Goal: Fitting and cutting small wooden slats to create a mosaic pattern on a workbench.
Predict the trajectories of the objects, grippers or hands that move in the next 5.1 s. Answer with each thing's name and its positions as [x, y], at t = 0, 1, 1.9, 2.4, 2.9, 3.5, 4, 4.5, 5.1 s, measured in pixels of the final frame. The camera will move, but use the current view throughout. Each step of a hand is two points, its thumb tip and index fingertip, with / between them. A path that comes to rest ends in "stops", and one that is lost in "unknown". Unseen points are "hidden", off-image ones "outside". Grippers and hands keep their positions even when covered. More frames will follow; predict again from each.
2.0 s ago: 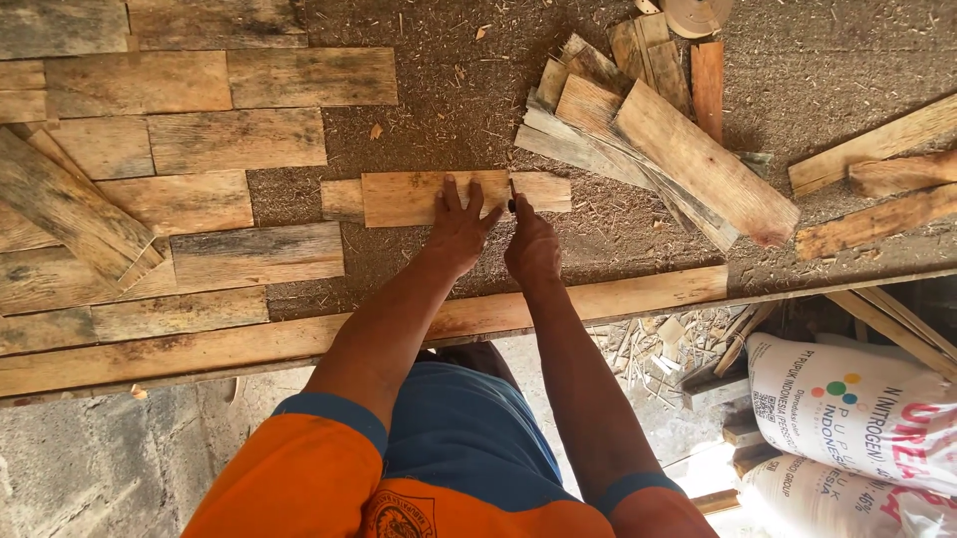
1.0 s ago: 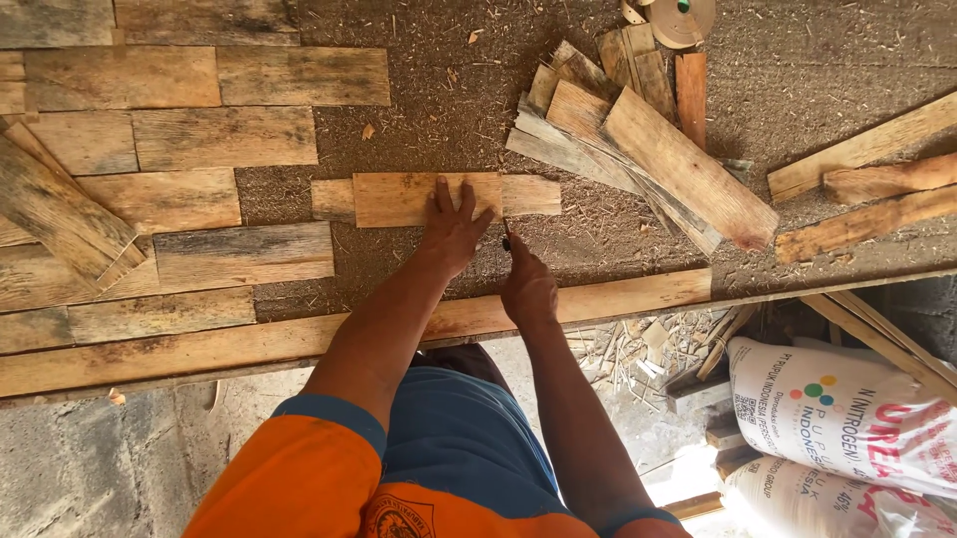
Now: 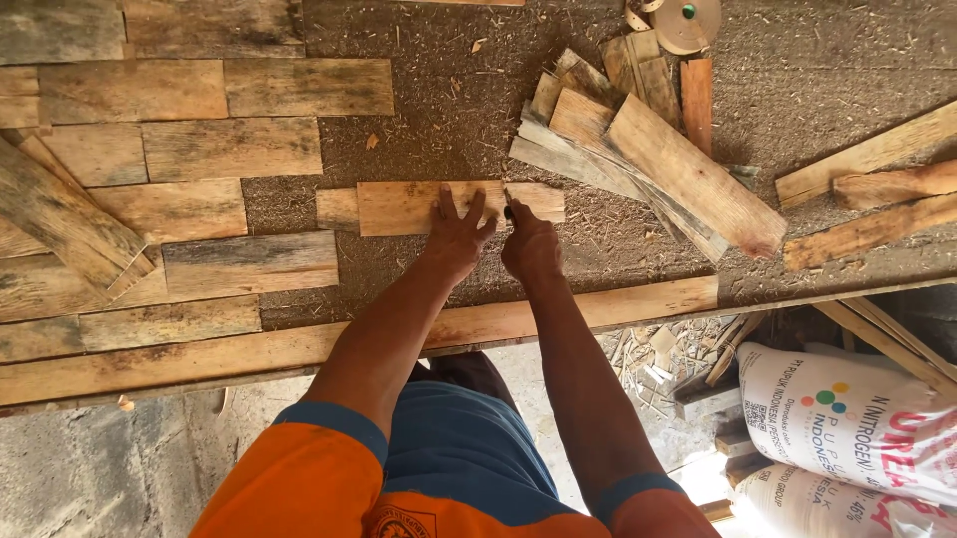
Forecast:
red utility knife: [510, 211] [516, 212] [510, 223] [516, 233] [510, 266] [508, 208] [508, 204] [510, 222] [512, 254]
left hand: [466, 246]/[499, 218] [466, 250]/[499, 215] [471, 257]/[498, 217] [473, 264]/[505, 223] [476, 260]/[501, 226] [474, 265]/[504, 223] [484, 259]/[503, 224] [470, 253]/[502, 223] [455, 253]/[502, 227]
right hand: [520, 230]/[513, 203] [523, 236]/[522, 206] [522, 243]/[511, 217] [525, 250]/[512, 232] [514, 293]/[513, 258] [513, 229]/[515, 201] [519, 232]/[511, 198] [521, 252]/[510, 217] [523, 275]/[514, 244]

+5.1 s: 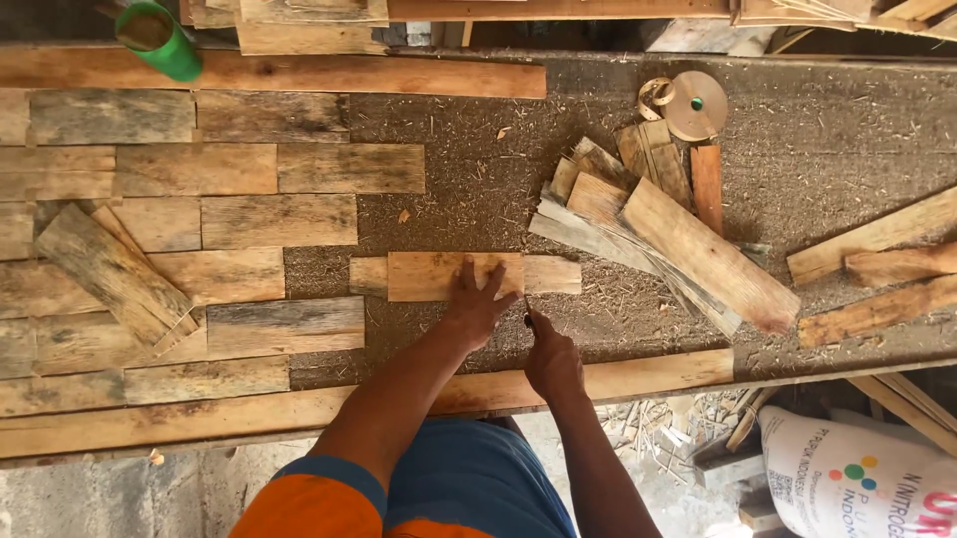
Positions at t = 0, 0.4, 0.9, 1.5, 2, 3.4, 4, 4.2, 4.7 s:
red utility knife: [529, 318] [606, 302] [624, 317] stops
tan rectangular wooden slat: [456, 276] [456, 276] [456, 278] [456, 275] [455, 275] [445, 273] [438, 272] [438, 271] [492, 250]
weathered dark-streaked wooden slat: [369, 276] [369, 276] [369, 276] [369, 276] [369, 276] [353, 273] [341, 273] [338, 277] [469, 235]
small pale wood offcut: hidden hidden [552, 276] [556, 273] [609, 276] stops
left hand: [475, 315]/[520, 291] [488, 324]/[521, 293] [478, 333]/[520, 293] [482, 331]/[520, 292] [482, 329]/[520, 292] [404, 249]/[414, 241] [404, 249]/[420, 238] [410, 250]/[422, 246] [481, 295]/[481, 292]
right hand: [540, 339]/[531, 309] [606, 317]/[609, 321] [576, 284]/[585, 264] [575, 275]/[576, 273] [615, 317]/[640, 307] [492, 258]/[477, 233] [501, 278]/[478, 238] [503, 269]/[480, 243] [504, 265]/[501, 257]

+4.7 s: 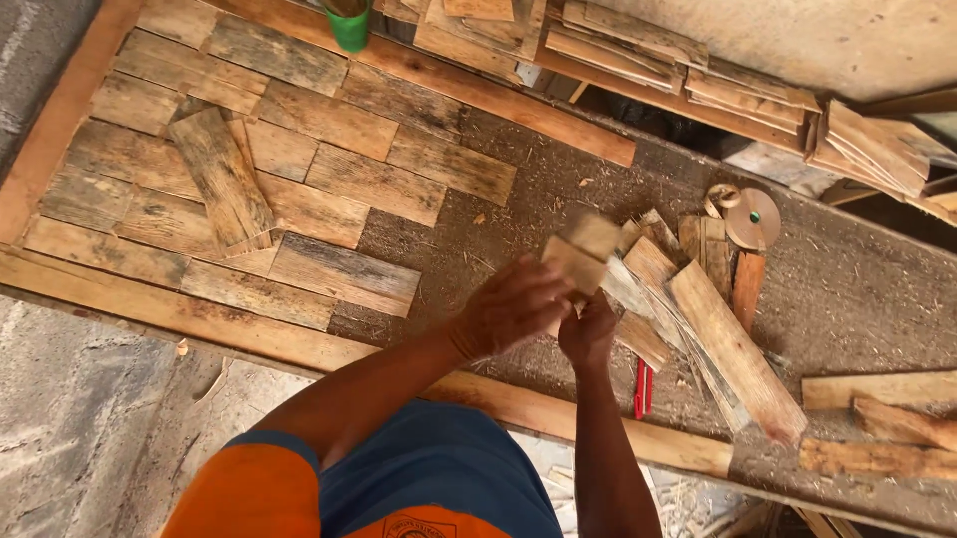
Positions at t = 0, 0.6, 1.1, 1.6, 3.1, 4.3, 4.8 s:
red utility knife: [643, 384] [643, 384] [643, 384] [643, 384] [643, 384] [643, 384] [622, 355]
tan rectangular wooden slat: [568, 272] [553, 309] [546, 313] [539, 287] [508, 282] stops
weathered dark-streaked wooden slat: [594, 238] [588, 307] [587, 313] [628, 316] [584, 305] [592, 308] [592, 308]
left hand: [555, 304]/[566, 297] [523, 309]/[531, 297] [523, 309]/[528, 299] [475, 276]/[469, 265] [449, 262]/[438, 244] [530, 313]/[544, 302] [531, 317]/[541, 312]
right hand: [564, 293]/[563, 286] [537, 320]/[539, 309] [570, 319]/[571, 308] [605, 309]/[609, 310] [550, 314]/[564, 299] [607, 351]/[618, 335] [646, 365]/[660, 373]

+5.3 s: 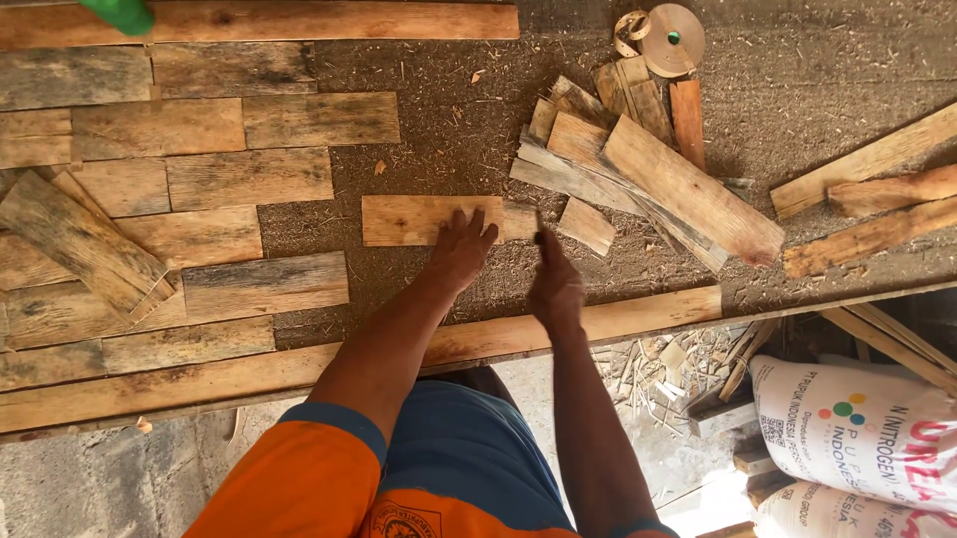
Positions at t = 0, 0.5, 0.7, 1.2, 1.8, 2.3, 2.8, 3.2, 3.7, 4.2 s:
red utility knife: [540, 233] [507, 222] [507, 220] [508, 226] [509, 251] [510, 265] [513, 231] [509, 226] [513, 244] [514, 282]
left hand: [469, 250]/[492, 226] [473, 250]/[495, 227] [475, 249]/[496, 227] [472, 259]/[501, 235] [464, 269]/[501, 235] [468, 267]/[501, 236] [461, 277]/[501, 241] [461, 276]/[501, 238] [468, 272]/[502, 238] [460, 279]/[502, 241]
right hand: [554, 260]/[547, 223] [514, 252]/[520, 214] [512, 253]/[518, 213] [518, 260]/[514, 219] [519, 286]/[512, 247] [517, 302]/[511, 264] [520, 254]/[517, 230] [517, 250]/[520, 219] [521, 272]/[513, 242] [522, 305]/[518, 274]

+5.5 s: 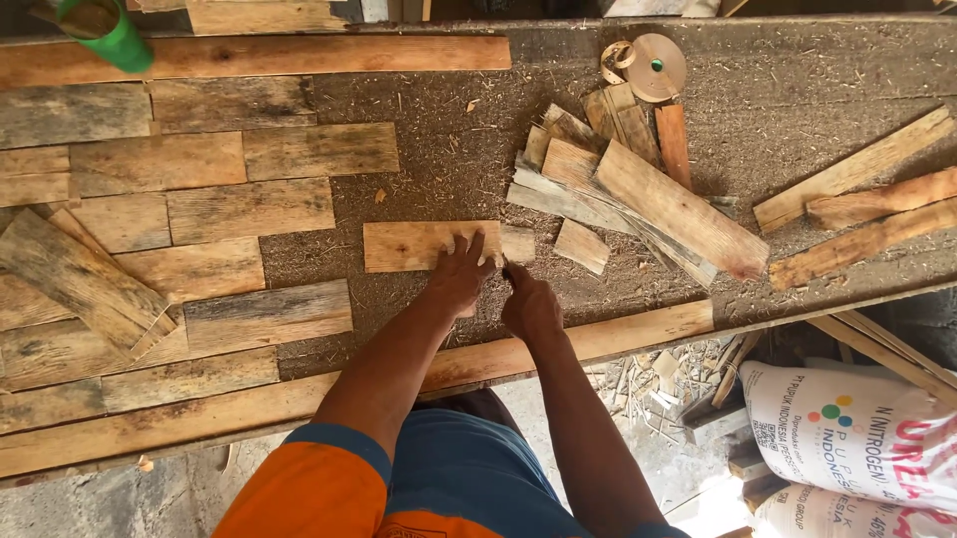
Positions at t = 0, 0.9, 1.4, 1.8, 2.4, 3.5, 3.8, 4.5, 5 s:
red utility knife: [507, 271] [504, 240] [503, 252] [507, 275] [497, 268] [537, 298] stops
small pale wood offcut: [582, 247] [582, 247] [582, 247] [582, 247] [582, 247] [582, 247] [582, 247] [632, 255] [692, 398]
small grayish wood offcut: hidden hidden hidden hidden hidden [509, 247] [527, 237] [586, 244] [690, 391]
left hand: [466, 295]/[496, 255] [463, 313]/[496, 256] [469, 296]/[495, 252] [463, 306]/[495, 255] [468, 264]/[492, 252] [467, 268]/[486, 245] [465, 266]/[486, 245] [464, 255]/[475, 228] [462, 267]/[474, 211]
right hand: [519, 295]/[507, 265] [510, 261]/[512, 231] [515, 275]/[504, 242] [512, 309]/[506, 276] [500, 299]/[498, 265] [520, 244]/[534, 242] [538, 237]/[538, 241] [595, 249]/[613, 245] [690, 405]/[692, 417]

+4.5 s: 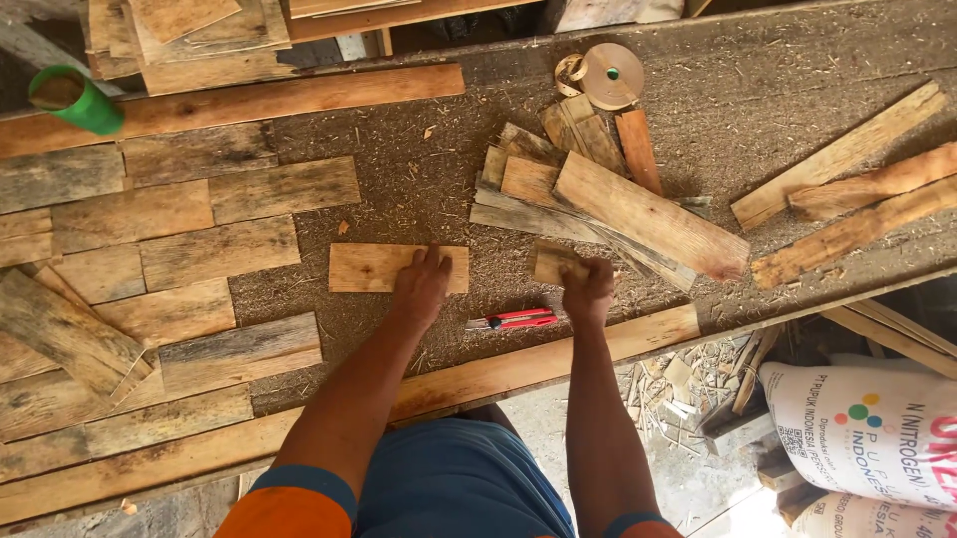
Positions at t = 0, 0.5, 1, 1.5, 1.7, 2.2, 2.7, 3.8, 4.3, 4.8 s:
tan rectangular wooden slat: [399, 269] [408, 269] [417, 287] [397, 319] [395, 326] [390, 319] [390, 322] [390, 322] [390, 320] [391, 309]
weathered dark-streaked wooden slat: [415, 265] [415, 265] [415, 265] [415, 265] [374, 295] [375, 277] [292, 349] [317, 305] [365, 263] outside
small pale wood offcut: [598, 271] [686, 414] [698, 377] hidden hidden hidden hidden hidden hidden hidden
small grayish wood offcut: [555, 263] [685, 406] hidden hidden hidden hidden hidden hidden hidden hidden
left hand: [434, 283]/[443, 256] [432, 295]/[438, 240] [440, 304]/[445, 256] [438, 343]/[436, 336] [437, 352]/[433, 347] [429, 325]/[414, 310] [338, 279]/[341, 269] [333, 301]/[339, 305] [357, 318]/[365, 317] [359, 338]/[363, 341]
right hand: [564, 268]/[582, 262] [685, 421]/[690, 433] [711, 390]/[739, 408] [490, 255]/[489, 250] [451, 265]/[461, 232] [490, 246]/[497, 244] [491, 266]/[486, 265] [461, 296]/[459, 280] [452, 248]/[451, 247] outside

